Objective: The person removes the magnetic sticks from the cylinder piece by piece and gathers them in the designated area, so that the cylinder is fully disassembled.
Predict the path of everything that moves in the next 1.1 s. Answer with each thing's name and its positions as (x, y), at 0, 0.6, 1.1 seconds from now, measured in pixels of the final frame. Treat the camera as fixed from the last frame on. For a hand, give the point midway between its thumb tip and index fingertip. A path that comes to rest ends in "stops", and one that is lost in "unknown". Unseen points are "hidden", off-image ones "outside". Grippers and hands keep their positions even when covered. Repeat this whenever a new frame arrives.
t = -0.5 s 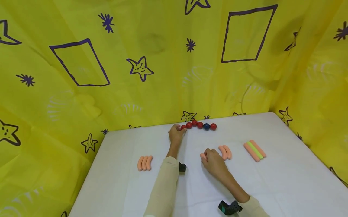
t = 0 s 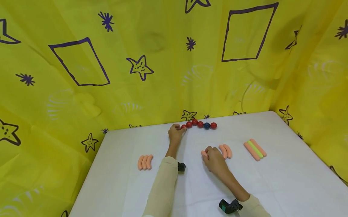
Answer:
left hand: (186, 127) (183, 130) (184, 137)

